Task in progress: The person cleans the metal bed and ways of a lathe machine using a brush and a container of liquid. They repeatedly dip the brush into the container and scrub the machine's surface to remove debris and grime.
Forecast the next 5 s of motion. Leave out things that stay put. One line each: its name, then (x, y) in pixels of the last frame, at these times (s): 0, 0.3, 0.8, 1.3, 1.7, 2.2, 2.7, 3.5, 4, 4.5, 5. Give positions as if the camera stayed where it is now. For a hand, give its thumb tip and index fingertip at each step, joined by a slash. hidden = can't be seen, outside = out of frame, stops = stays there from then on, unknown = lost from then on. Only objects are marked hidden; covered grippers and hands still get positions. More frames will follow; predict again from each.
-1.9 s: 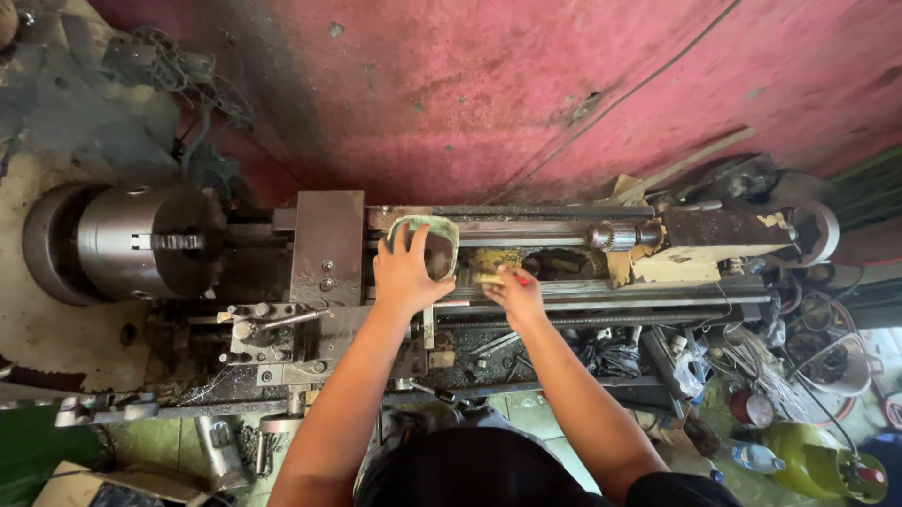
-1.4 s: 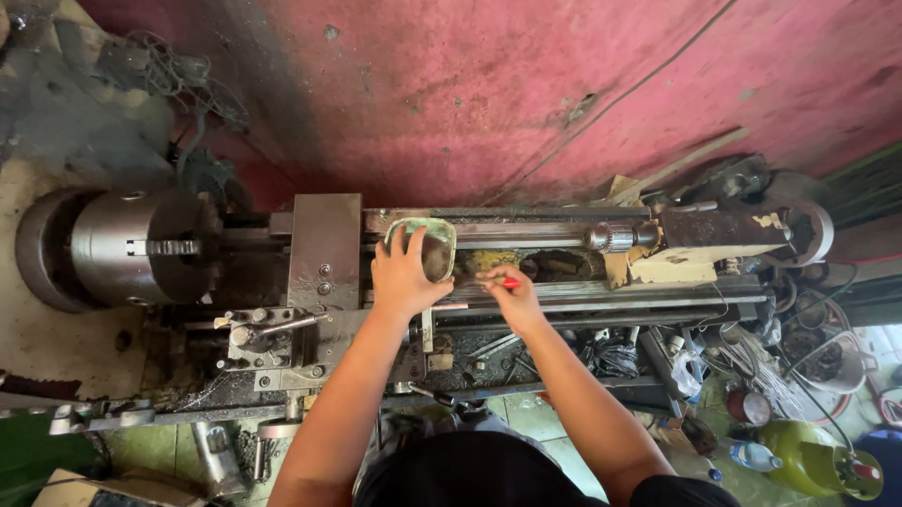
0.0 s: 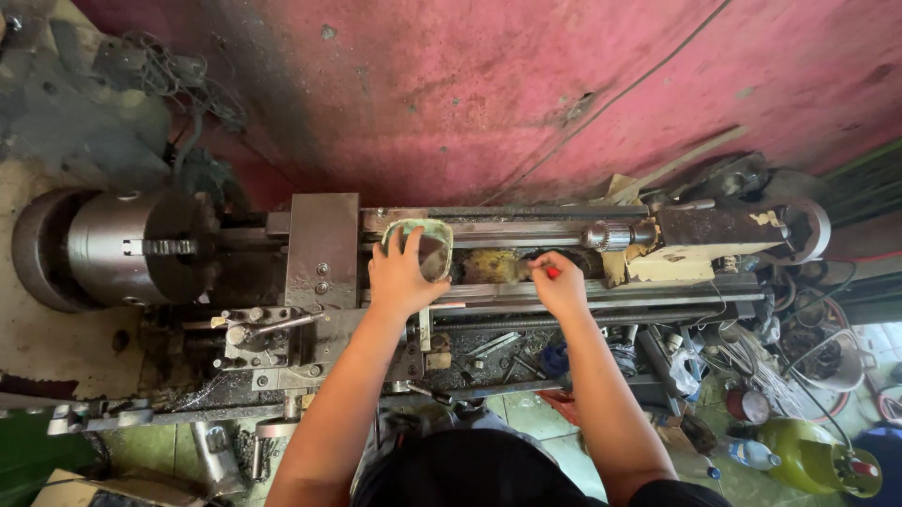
pale green square plastic container: (417, 252) (417, 251) (418, 252) (402, 242) (354, 240) (330, 248) (332, 249) (337, 249) (340, 252) (341, 255) (355, 254)
paintbrush with red-tipped wooden handle: (530, 269) (513, 282) (491, 288) (476, 295) (476, 293) (456, 300) (463, 291) (466, 331) (413, 371) (429, 373) (444, 382)
left hand: (450, 283)/(419, 229) (449, 284)/(419, 230) (450, 285)/(420, 229) (438, 272)/(403, 217) (396, 266)/(350, 214) (375, 268)/(325, 224) (373, 268)/(328, 224) (378, 269)/(333, 226) (383, 277)/(343, 234) (380, 276)/(342, 235) (393, 284)/(355, 230)
right hand: (535, 272)/(531, 266) (517, 290)/(512, 285) (495, 293)/(490, 290) (474, 301)/(473, 295) (476, 295)/(473, 290) (456, 301)/(452, 295) (475, 290)/(471, 285) (457, 332)/(460, 321) (400, 375)/(401, 356) (425, 378)/(418, 368) (444, 383)/(437, 378)

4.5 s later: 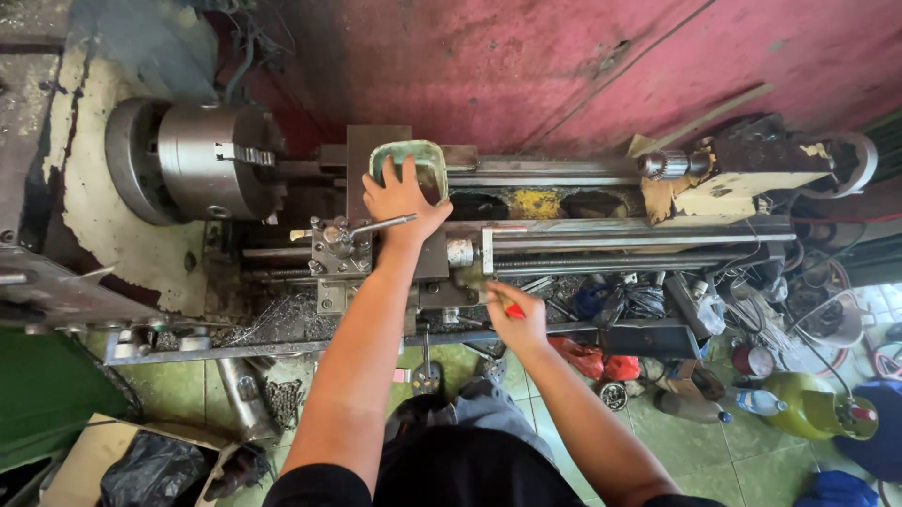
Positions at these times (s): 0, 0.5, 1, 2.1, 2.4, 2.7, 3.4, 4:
pale green square plastic container: (409, 177) (428, 173) (456, 220) (451, 189) (406, 168) (382, 175) stops
paintbrush with red-tipped wooden handle: (492, 294) (506, 304) (495, 307) (507, 317) (513, 318) (520, 314) (516, 307) (478, 312)
left hand: (443, 202)/(410, 158) (460, 207)/(428, 149) (477, 263)/(462, 193) (492, 224)/(455, 170) (444, 187)/(405, 151) (424, 188)/(380, 158) (510, 261)/(499, 213) (497, 277)/(483, 251)
right hand: (487, 300)/(482, 290) (504, 305)/(499, 300) (488, 312)/(483, 303) (499, 317)/(493, 309) (510, 321)/(506, 310) (521, 317)/(517, 307) (516, 312)/(511, 301) (471, 320)/(467, 308)

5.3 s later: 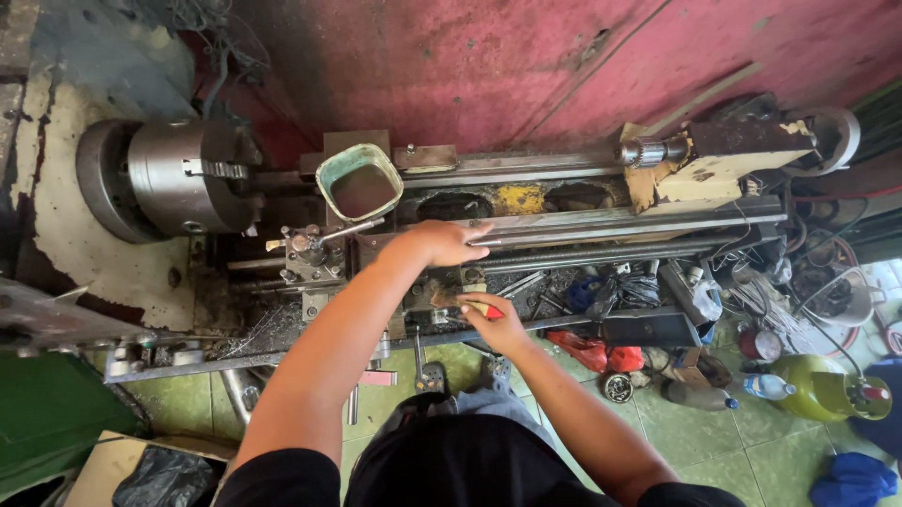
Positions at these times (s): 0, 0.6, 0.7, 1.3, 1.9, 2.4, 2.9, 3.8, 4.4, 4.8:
paintbrush with red-tipped wooden handle: (467, 303) (475, 293) (460, 302) (465, 300) (480, 298) (485, 304) (484, 306) (481, 311) (446, 300) (431, 317)
metal lathe slide crank handle: (472, 241) (469, 241) (471, 243) (471, 233) (476, 240) (479, 246) (480, 258) (472, 251) stops
left hand: (491, 251)/(490, 230) (497, 253)/(465, 239) (500, 258)/(462, 242) (485, 238)/(471, 234) (477, 225)/(474, 233) (480, 232)/(474, 239) (492, 254)/(466, 244) (479, 241)/(477, 231) (483, 234)/(468, 240) (483, 237)/(466, 240)
right hand: (458, 312)/(454, 300) (472, 298)/(466, 291) (459, 311)/(452, 304) (469, 310)/(459, 298) (473, 318)/(469, 303) (490, 324)/(478, 318) (491, 325)/(486, 324) (486, 330)/(478, 327) (435, 304)/(429, 282) (425, 321)/(414, 309)

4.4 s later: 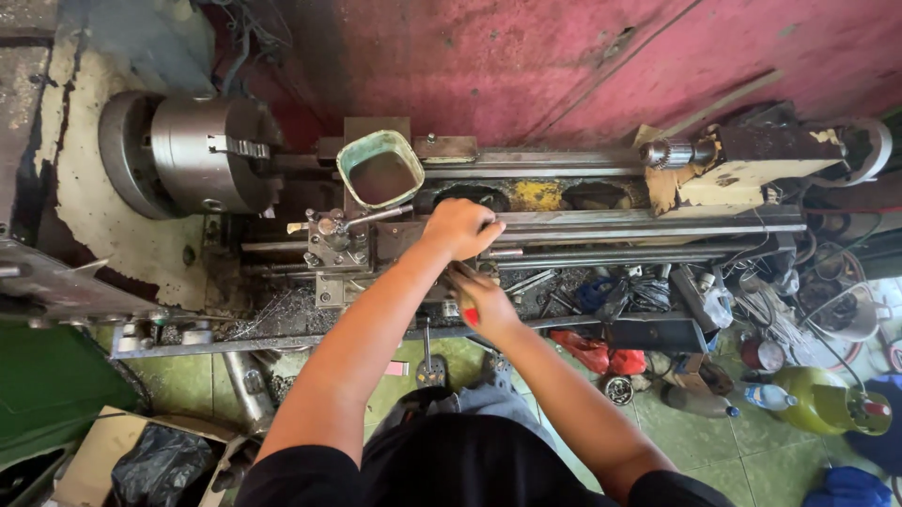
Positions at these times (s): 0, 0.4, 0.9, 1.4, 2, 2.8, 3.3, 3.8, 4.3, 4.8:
paintbrush with red-tipped wooden handle: (462, 293) (446, 310) (472, 294) (468, 317) (474, 287) (477, 296) (485, 296) (494, 295) (480, 320) (480, 310)
left hand: (503, 228)/(487, 234) (503, 231)/(484, 233) (503, 235)/(485, 234) (504, 243)/(486, 234) (503, 244)/(486, 243) (500, 227)/(485, 234) (511, 238)/(484, 241) (509, 246)/(491, 225) (510, 237)/(489, 238) (499, 221)/(490, 226)
right hand: (450, 296)/(445, 274) (440, 313)/(430, 301) (462, 306)/(455, 282) (460, 328)/(447, 312) (477, 291)/(468, 268) (475, 303)/(466, 277) (480, 300)/(472, 283) (486, 294)/(479, 275) (470, 323)/(458, 309) (475, 312)/(461, 299)

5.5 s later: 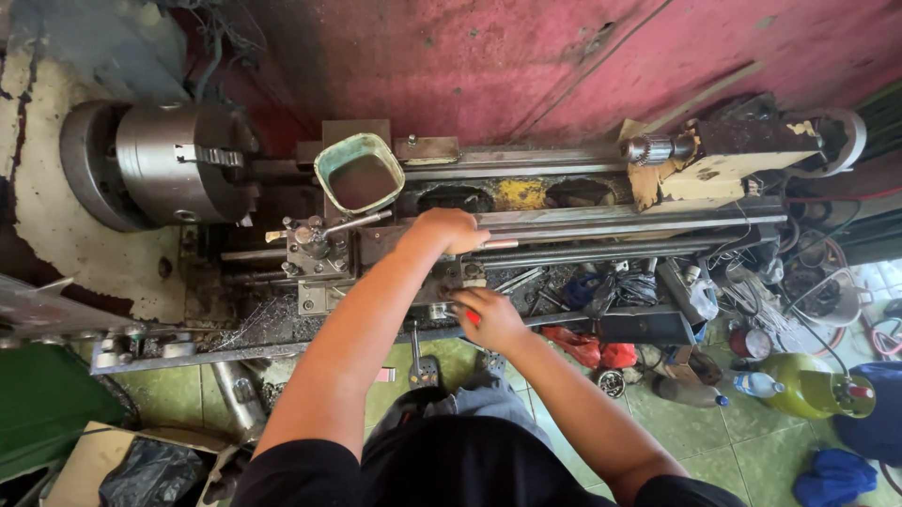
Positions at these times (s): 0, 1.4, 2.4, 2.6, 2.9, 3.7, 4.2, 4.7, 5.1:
paintbrush with red-tipped wooden handle: (464, 307) (490, 294) (480, 290) (488, 285) (488, 289) (488, 287) (492, 285) (485, 287) (452, 296)
right hand: (457, 310)/(451, 299) (473, 292)/(470, 285) (470, 294)/(465, 286) (474, 285)/(467, 273) (476, 294)/(468, 284) (474, 294)/(471, 283) (479, 290)/(475, 284) (471, 298)/(466, 294) (438, 300)/(432, 290)

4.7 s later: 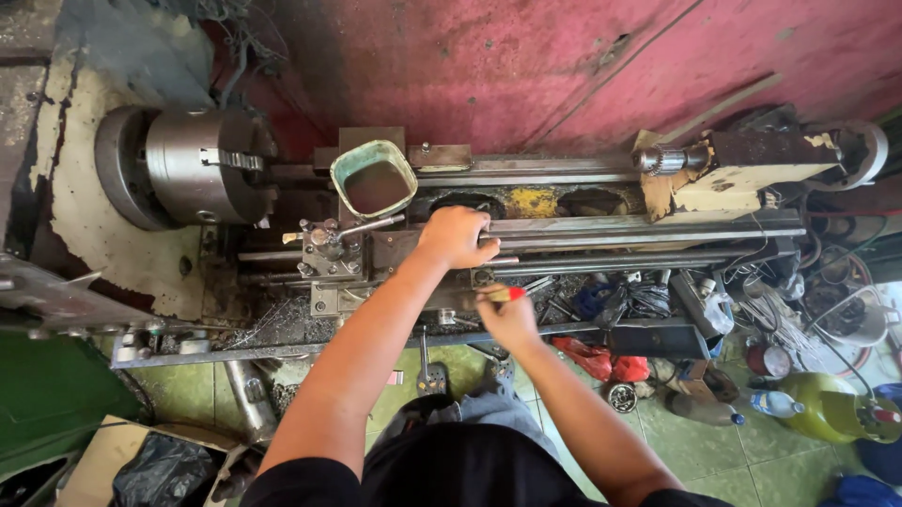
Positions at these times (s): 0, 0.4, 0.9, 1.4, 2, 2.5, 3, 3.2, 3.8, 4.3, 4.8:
paintbrush with red-tipped wooden handle: (493, 294) (460, 302) (505, 288) (496, 296) (447, 313) (456, 324) (454, 307) (463, 301) (484, 303) (478, 312) (495, 315)
left hand: (497, 245)/(479, 236) (496, 243)/(478, 236) (496, 243)/(479, 237) (495, 243)/(480, 237) (493, 243)/(479, 239) (493, 244)/(477, 239) (495, 243)/(479, 238) (495, 243)/(479, 238) (493, 244)/(477, 239) (493, 247)/(477, 238) (490, 261)/(485, 233)
right hand: (479, 305)/(474, 301) (446, 306)/(440, 296) (491, 290)/(488, 281) (482, 293)/(482, 283) (434, 306)/(426, 294) (455, 336)/(444, 334) (435, 308)/(429, 298) (449, 303)/(442, 289) (476, 301)/(468, 292) (468, 316)/(463, 307) (479, 315)/(476, 308)

